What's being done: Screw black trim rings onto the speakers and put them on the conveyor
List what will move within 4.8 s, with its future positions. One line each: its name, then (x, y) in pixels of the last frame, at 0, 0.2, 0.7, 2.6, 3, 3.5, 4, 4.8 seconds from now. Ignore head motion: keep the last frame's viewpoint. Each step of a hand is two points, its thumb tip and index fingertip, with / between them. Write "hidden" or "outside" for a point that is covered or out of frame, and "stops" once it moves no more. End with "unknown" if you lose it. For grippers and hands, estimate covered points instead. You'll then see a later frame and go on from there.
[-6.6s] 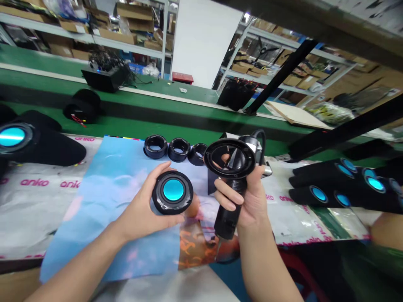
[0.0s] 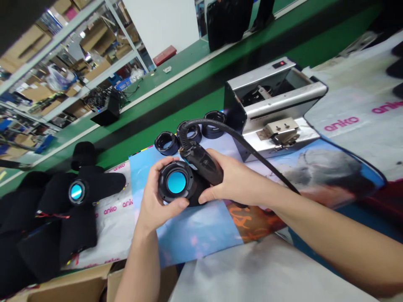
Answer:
black cylindrical speaker with blue cone: (177, 182) (177, 183) (190, 195) (204, 176) (205, 182) (203, 187) (204, 183) (203, 181)
black trim ring: (176, 182) (176, 182) (191, 195) (208, 172) (217, 157) (220, 165) (226, 143) (208, 179)
black corded electric screwdriver: (203, 164) (204, 164) (228, 174) (246, 159) (270, 144) (274, 149) (260, 149) (247, 165)
left hand: (189, 203)/(173, 160) (190, 207)/(171, 162) (213, 247)/(181, 175) (234, 202)/(186, 158) (236, 206)/(190, 159) (233, 214)/(200, 165) (230, 211)/(196, 160) (231, 212)/(197, 156)
right hand: (197, 201)/(190, 164) (196, 201)/(190, 164) (200, 205)/(192, 167) (212, 186)/(218, 146) (219, 179)/(226, 131) (225, 183)/(226, 135) (236, 152)/(223, 130) (216, 200)/(210, 150)

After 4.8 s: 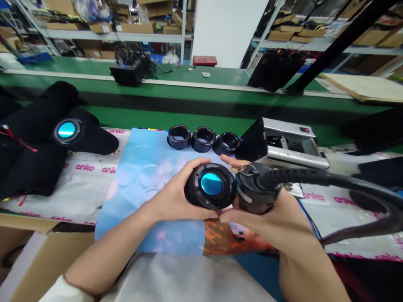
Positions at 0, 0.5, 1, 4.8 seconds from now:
black cylindrical speaker with blue cone: (210, 185) (211, 184) (212, 186) (250, 193)
black trim ring: (214, 185) (213, 183) (216, 187) (251, 192)
left hand: (225, 221)/(214, 161) (222, 221)/(213, 158) (221, 227)/(214, 160) (266, 223)/(250, 170)

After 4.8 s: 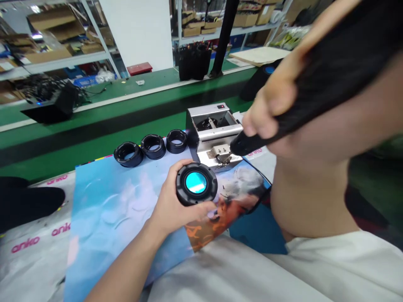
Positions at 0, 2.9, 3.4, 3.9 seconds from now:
left hand: (214, 204)/(191, 164) (222, 220)/(196, 161) (225, 223)/(198, 162) (222, 211)/(194, 162)

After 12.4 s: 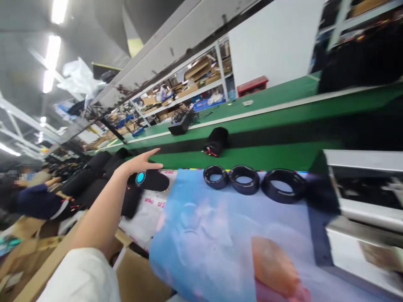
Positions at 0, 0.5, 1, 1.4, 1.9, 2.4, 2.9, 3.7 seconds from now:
black corded electric screwdriver: hidden hidden hidden (212, 184) (216, 208) (229, 193) (229, 212) (235, 228)
black cylindrical speaker with blue cone: (150, 180) (148, 179) (193, 211) (183, 218) (187, 225) (183, 227) (202, 227) (211, 230)
black trim ring: (215, 174) (215, 174) (215, 174) (217, 180) (220, 188) (222, 197) (222, 205) (217, 229)
left hand: (163, 165)/(160, 151) (154, 182)/(135, 166) (202, 239)/(186, 193) (191, 249)/(174, 201) (189, 259)/(180, 198) (184, 256)/(183, 204) (204, 272)/(201, 202) (214, 280)/(203, 202)

